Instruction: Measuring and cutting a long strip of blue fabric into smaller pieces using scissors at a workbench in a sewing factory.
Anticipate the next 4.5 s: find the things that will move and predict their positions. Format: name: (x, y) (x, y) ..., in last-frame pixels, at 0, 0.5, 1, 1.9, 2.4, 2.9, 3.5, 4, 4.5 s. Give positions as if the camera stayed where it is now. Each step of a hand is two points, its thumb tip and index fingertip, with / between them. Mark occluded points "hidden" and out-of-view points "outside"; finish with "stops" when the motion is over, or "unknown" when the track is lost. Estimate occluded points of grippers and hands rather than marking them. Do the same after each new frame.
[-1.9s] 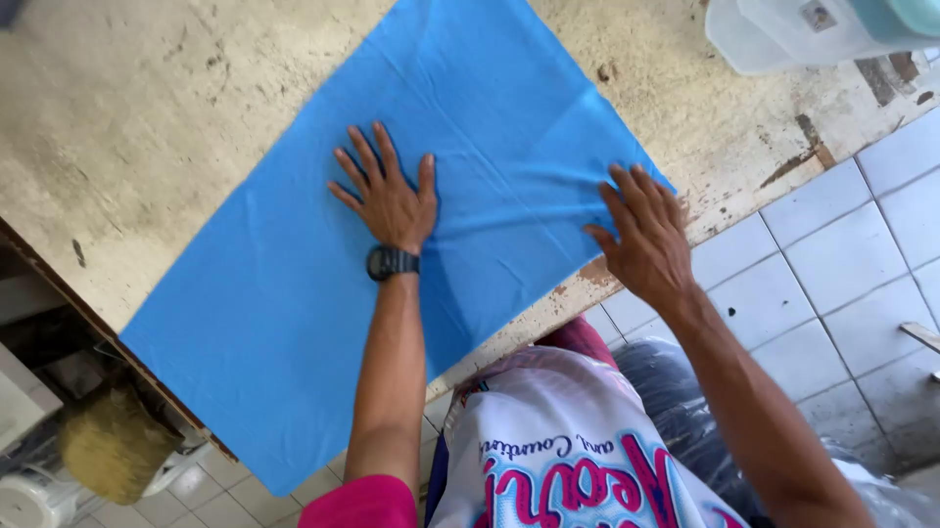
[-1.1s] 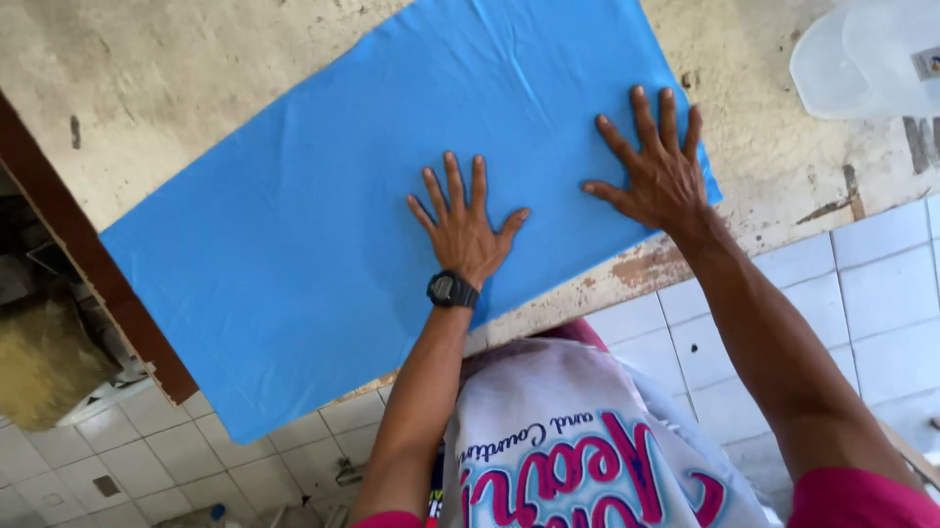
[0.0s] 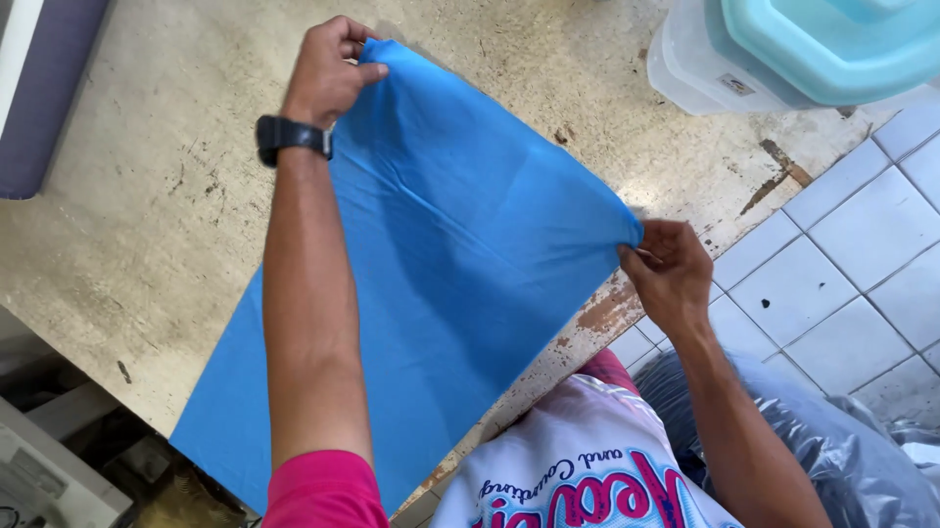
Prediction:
large blue fabric sheet: (404, 293) (410, 287) (409, 296) (383, 343) (363, 309) (327, 355) (327, 355) (343, 351) (360, 345)
left hand: (389, 72)/(378, 40) (393, 60)/(385, 23) (399, 71)/(381, 53) (233, 429)/(217, 423) (213, 368)/(175, 369) outside (290, 516)/(270, 527) (309, 479)/(266, 479) (364, 456)/(321, 461)
right hand: (620, 248)/(641, 230) (635, 256)/(657, 226) (638, 248)/(645, 231) (378, 205)/(356, 153) unknown

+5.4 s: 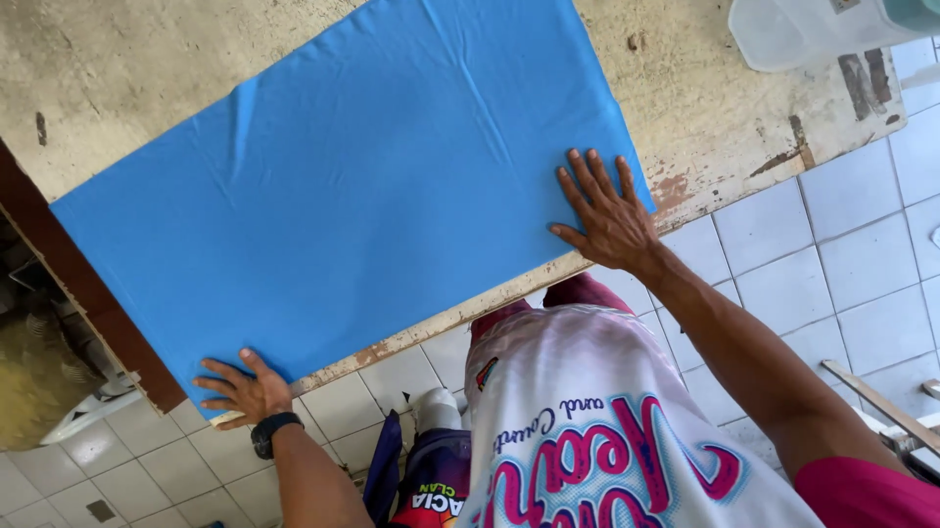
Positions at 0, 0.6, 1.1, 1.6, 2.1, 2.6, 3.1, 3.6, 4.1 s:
large blue fabric sheet: (360, 198) (385, 194) stops
left hand: (238, 346)/(198, 362) (386, 521)/outside (488, 454)/(505, 446) outside outside outside outside outside outside
right hand: (551, 228)/(558, 168) (505, 266)/(477, 214) (359, 400)/(343, 407) (291, 473)/(281, 475) (145, 519)/(141, 521) unknown

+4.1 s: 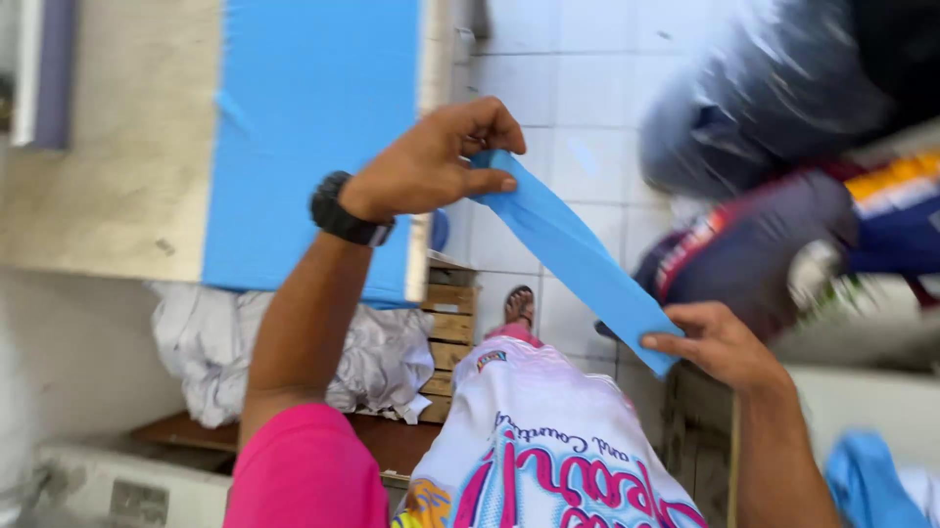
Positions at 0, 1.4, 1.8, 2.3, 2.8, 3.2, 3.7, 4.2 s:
narrow blue fabric strip: (576, 257) outside outside outside outside outside outside outside
left hand: (517, 184)/(518, 150) outside outside outside outside outside outside outside
right hand: (647, 342)/(642, 337) outside outside outside outside outside outside outside

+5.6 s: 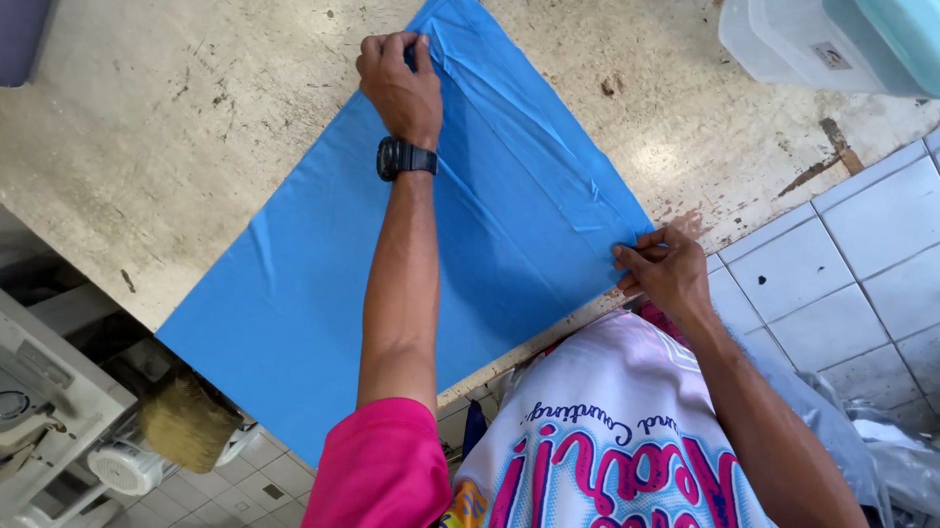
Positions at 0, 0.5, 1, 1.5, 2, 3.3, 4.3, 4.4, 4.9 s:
narrow blue fabric strip: (533, 135) (549, 144) (541, 131) (600, 243) stops
wooden drawer with metal handle: hidden hidden hidden hidden (650, 246) hidden (549, 363) stops
left hand: (424, 36)/(417, 40) (415, 36)/(416, 39) (583, 193)/(547, 147) (569, 219)/(542, 189) (636, 298)/(635, 285) (656, 517)/(664, 514) (448, 461)/(453, 443) (442, 459)/(447, 441) (444, 437)/(446, 418)
right hand: (615, 249)/(635, 249) (631, 253)/(653, 256) (633, 237)/(649, 250) (640, 241)/(660, 240) (698, 286)/(696, 272) outside outside outside outside

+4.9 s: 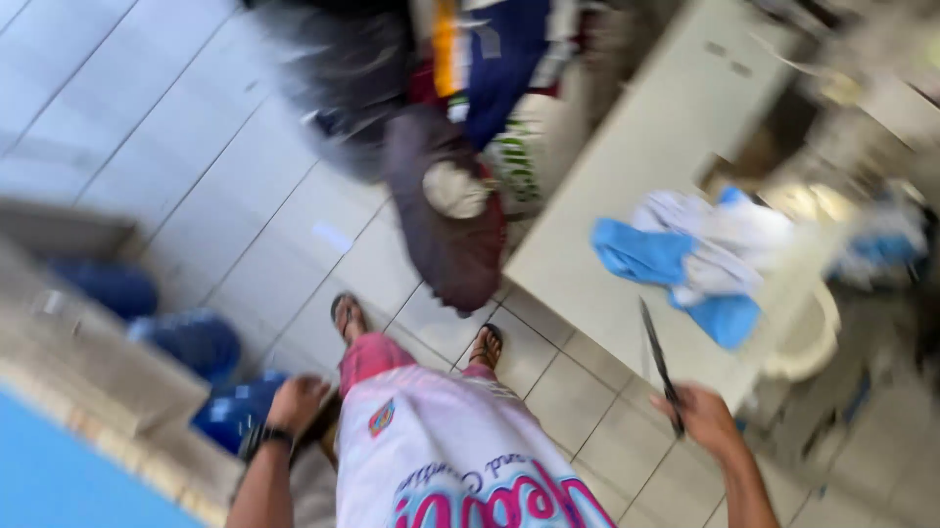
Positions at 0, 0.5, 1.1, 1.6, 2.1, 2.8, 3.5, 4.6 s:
black tailor scissors: (662, 374) (367, 294) outside outside outside outside outside outside
left hand: (328, 384)/(322, 383) (281, 302)/(283, 295) outside outside outside outside outside outside

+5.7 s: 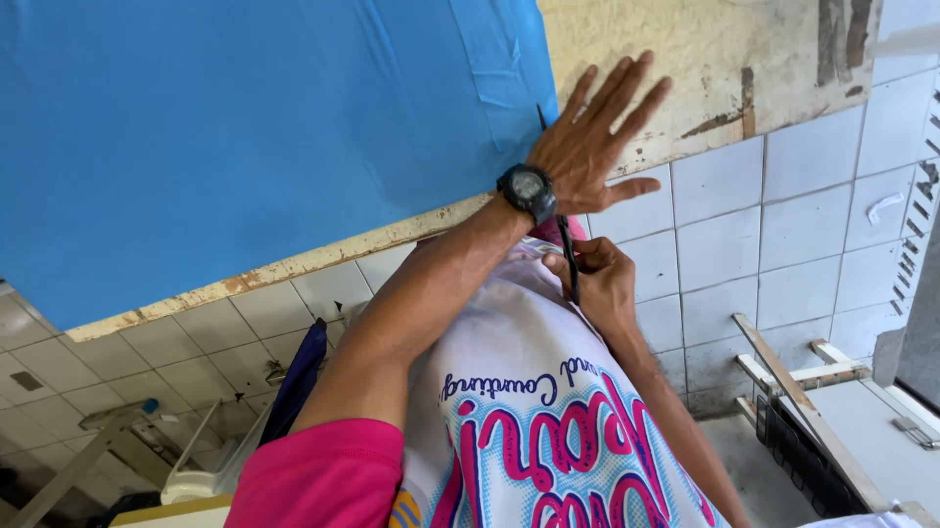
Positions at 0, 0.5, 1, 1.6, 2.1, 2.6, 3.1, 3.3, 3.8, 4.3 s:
black tailor scissors: (561, 217) (556, 195) (553, 192) (551, 178) (546, 158) (545, 138) (538, 117) (538, 109) (533, 92) (528, 67)
left hand: (668, 186)/(669, 83) (677, 154)/(684, 57) (667, 154)/(672, 59) (677, 140)/(686, 37) (663, 121)/(670, 9) (658, 91)/outside (666, 62)/outside (655, 53)/outside (652, 32)/outside outside
right hand: (545, 252)/(567, 255) (539, 229)/(562, 223) (533, 225)/(561, 228) (532, 209)/(550, 207) (528, 202)/(552, 202) (524, 176)/(548, 177) (517, 155)/(545, 164) (516, 151)/(552, 166) (512, 129)/(545, 144) (511, 109)/(538, 121)

